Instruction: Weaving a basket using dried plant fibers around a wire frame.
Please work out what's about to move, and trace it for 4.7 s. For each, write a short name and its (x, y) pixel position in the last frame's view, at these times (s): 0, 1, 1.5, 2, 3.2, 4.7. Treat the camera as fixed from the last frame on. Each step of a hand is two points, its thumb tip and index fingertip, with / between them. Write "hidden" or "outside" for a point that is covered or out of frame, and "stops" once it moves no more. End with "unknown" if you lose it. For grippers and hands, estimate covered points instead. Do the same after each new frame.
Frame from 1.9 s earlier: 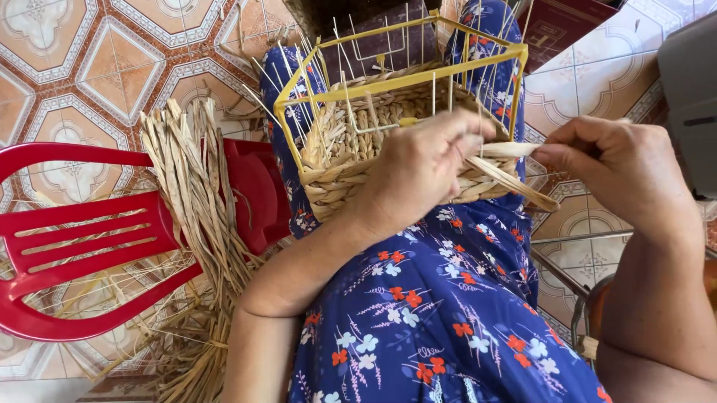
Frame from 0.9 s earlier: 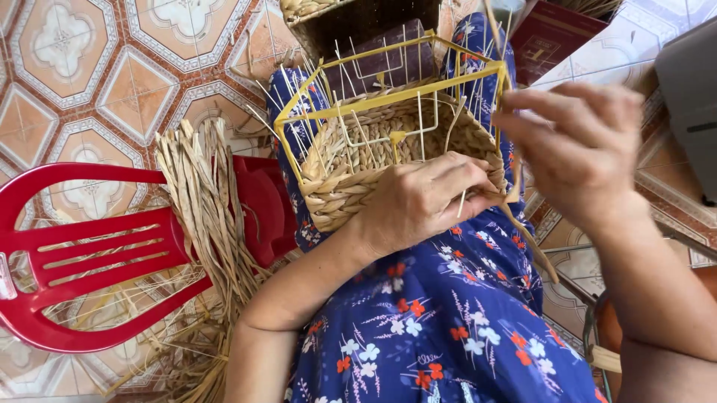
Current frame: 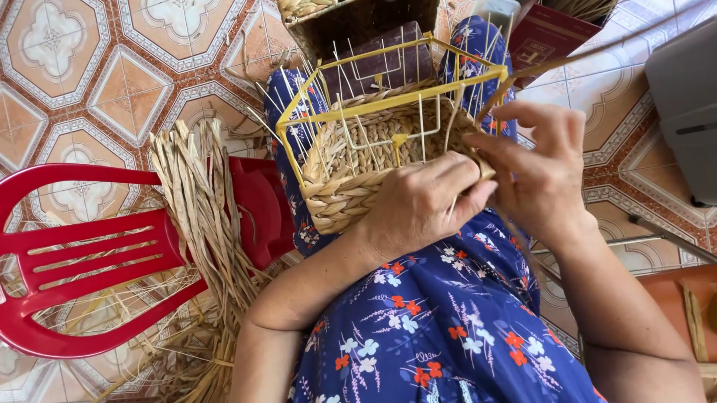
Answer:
partly woven basket on yellow wire frame: (392, 137) (401, 133) (405, 131) (424, 148) (437, 141) (391, 123)
left hand: (493, 187)/(475, 182) (479, 129)/(481, 129) (415, 149)/(428, 131) (245, 198)/(250, 188) (226, 204)/(222, 203) (491, 125)/(490, 113)
right hand: (480, 155)/(473, 132) (578, 106)/(572, 102) (649, 83)/(638, 84) (633, 117)/(614, 124) (531, 154)/(506, 132) (669, 120)/(661, 116)

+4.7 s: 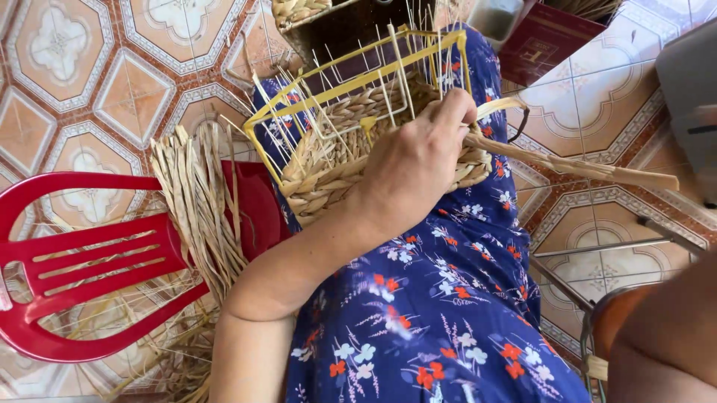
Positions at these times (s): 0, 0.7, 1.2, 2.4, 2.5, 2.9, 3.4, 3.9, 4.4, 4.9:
partly woven basket on yellow wire frame: (370, 129) (365, 134) (367, 132) (366, 134) (365, 135) (360, 134) (360, 131) (361, 136) (365, 143) (366, 140)
long dried fiber strand: hidden hidden hidden (535, 252) (541, 253) (511, 267) (557, 250) (569, 246) (556, 135) (453, 267)
left hand: (469, 127)/(466, 115) (446, 116)/(451, 104) (463, 120)/(457, 108) (478, 138)/(479, 127) (476, 141)/(480, 126) (494, 159)/(490, 134) (452, 112)/(450, 89) (462, 139)/(442, 87) (441, 166)/(447, 101) (438, 144)/(450, 127)
right hand: (657, 110)/(649, 106) (496, 120)/(490, 104) (486, 122)/(481, 104) (509, 159)/(494, 135) (518, 143)/(504, 125) (477, 124)/(477, 108) (469, 128)/(485, 77) (479, 168)/(480, 136) (419, 104)/(428, 89) (475, 145)/(465, 113)

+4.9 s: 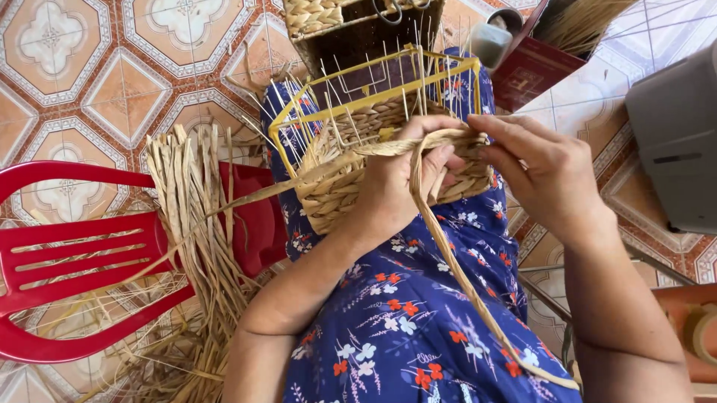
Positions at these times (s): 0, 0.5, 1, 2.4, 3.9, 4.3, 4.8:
partly woven basket on yellow wire frame: (381, 137) (377, 136) (374, 139) (388, 137) (390, 142) (403, 144) (450, 137)
long dried fiber strand: (454, 263) (472, 243) (394, 273) (317, 198) (293, 237) (340, 226) (412, 229)
left hand: (449, 146)/(460, 131) (448, 146)/(449, 139) (453, 165)/(458, 128) (469, 266)/(444, 168) (415, 170)/(400, 169) (387, 204)/(376, 201) (182, 212)/(177, 210)
right hand: (482, 150)/(477, 119) (471, 133)/(470, 121) (455, 137)/(450, 130) (461, 140)/(469, 133) (442, 159)/(444, 151) (468, 145)/(471, 134) (587, 161)/(563, 158)

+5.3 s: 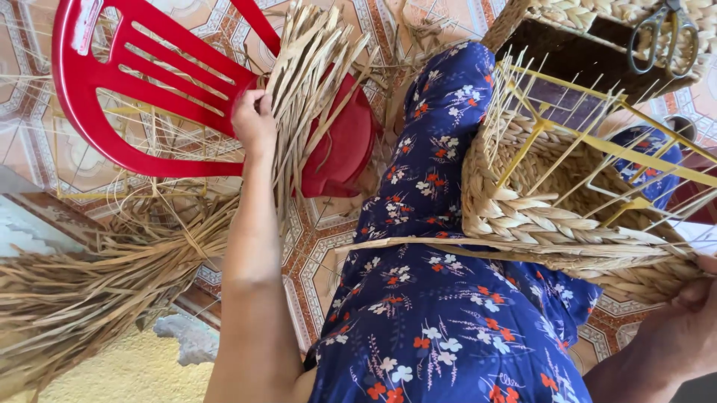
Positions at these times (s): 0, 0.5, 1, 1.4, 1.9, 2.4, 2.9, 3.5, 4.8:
partly woven basket on yellow wire frame: (594, 190) (604, 174) (604, 174) (604, 174) (603, 160) (603, 161) (605, 156) (599, 156) (592, 162)
long dried fiber strand: (493, 246) (471, 232) hidden hidden hidden hidden hidden hidden hidden
flat dried fiber strand: (274, 84) (446, 122) (534, 234) (601, 207) (531, 198) (522, 197) (531, 193) (530, 183) (488, 193)
left hand: (267, 93)/(261, 93) (339, 160)/(343, 146) (472, 217)/(485, 187) (587, 212)/(610, 192) (665, 233)/(685, 216) (656, 224)/(661, 210) (618, 255)/(636, 225) (604, 214)/(635, 192) (587, 225)/(577, 205)
right hand: outside/(701, 270) (600, 271)/(594, 234) (508, 232)/(498, 224) (612, 261)/(618, 241) (664, 236)/(677, 244) (643, 256)/(671, 261) (707, 193)/(707, 198) outside (627, 201)/(631, 201)

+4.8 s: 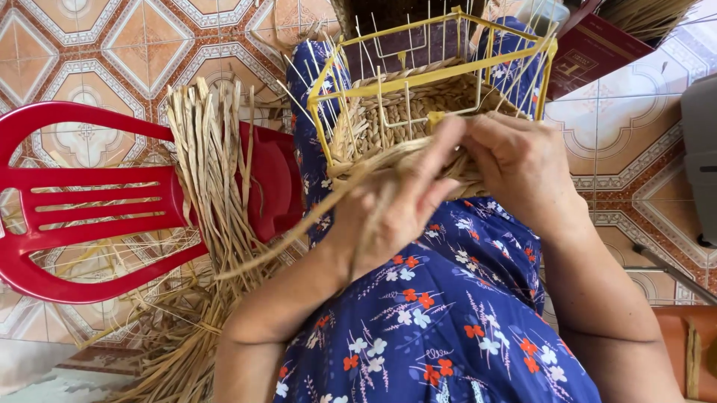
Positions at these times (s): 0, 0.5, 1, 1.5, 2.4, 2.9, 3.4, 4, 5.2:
partly woven basket on yellow wire frame: (431, 112) (433, 116) (431, 118) (439, 117) (431, 120) (423, 130) (419, 134) (417, 137) (426, 130)
flat dried fiber strand: (342, 193) (332, 183) (311, 172) (349, 93) (376, 39) (325, 112) (383, 45) (419, 141) (489, 132)
left hand: (433, 177)/(420, 163) (446, 220)/(427, 159) (425, 172)/(427, 155) (422, 167)/(419, 162) (419, 160)/(423, 151) (423, 144)/(413, 131) (421, 136)/(414, 142) (411, 149)/(393, 150) (402, 182)/(384, 168)
right hand: (463, 135)/(465, 134) (474, 126)/(482, 124) (441, 166)/(438, 138) (459, 138)/(470, 130) (454, 162)/(444, 142) (441, 130)/(448, 116) (458, 128)/(473, 122) (444, 142)/(446, 133) (579, 113)/(564, 101)

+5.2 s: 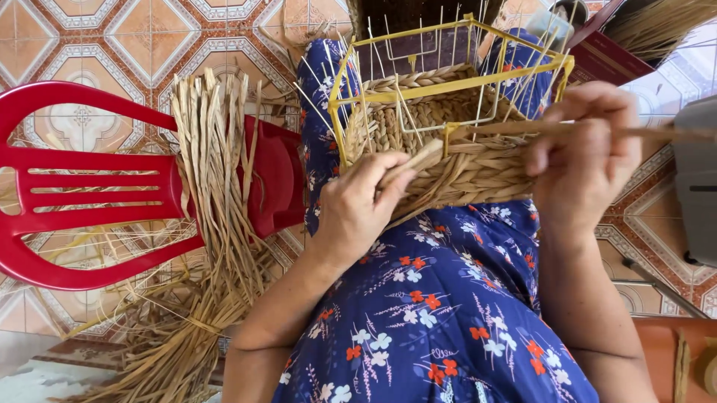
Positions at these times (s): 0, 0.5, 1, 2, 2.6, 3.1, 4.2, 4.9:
flat dried fiber strand: (504, 129) (473, 134) (387, 159) (374, 183) (361, 77) (330, 93) (307, 160) (266, 136)
left hand: (416, 174)/(399, 158) (381, 183)/(385, 170) (321, 178)/(328, 177) (406, 187)/(399, 177) (416, 167)/(417, 156) (428, 156)/(429, 149) (406, 196)/(381, 165) (389, 226)/(362, 187)
right hand: (593, 114)/(577, 103) (627, 144)/(612, 112) (570, 123)/(566, 118) (459, 187)/(451, 143) (444, 151)/(450, 135) (450, 156)/(450, 144) (439, 147)/(445, 140) (421, 158)/(422, 142)

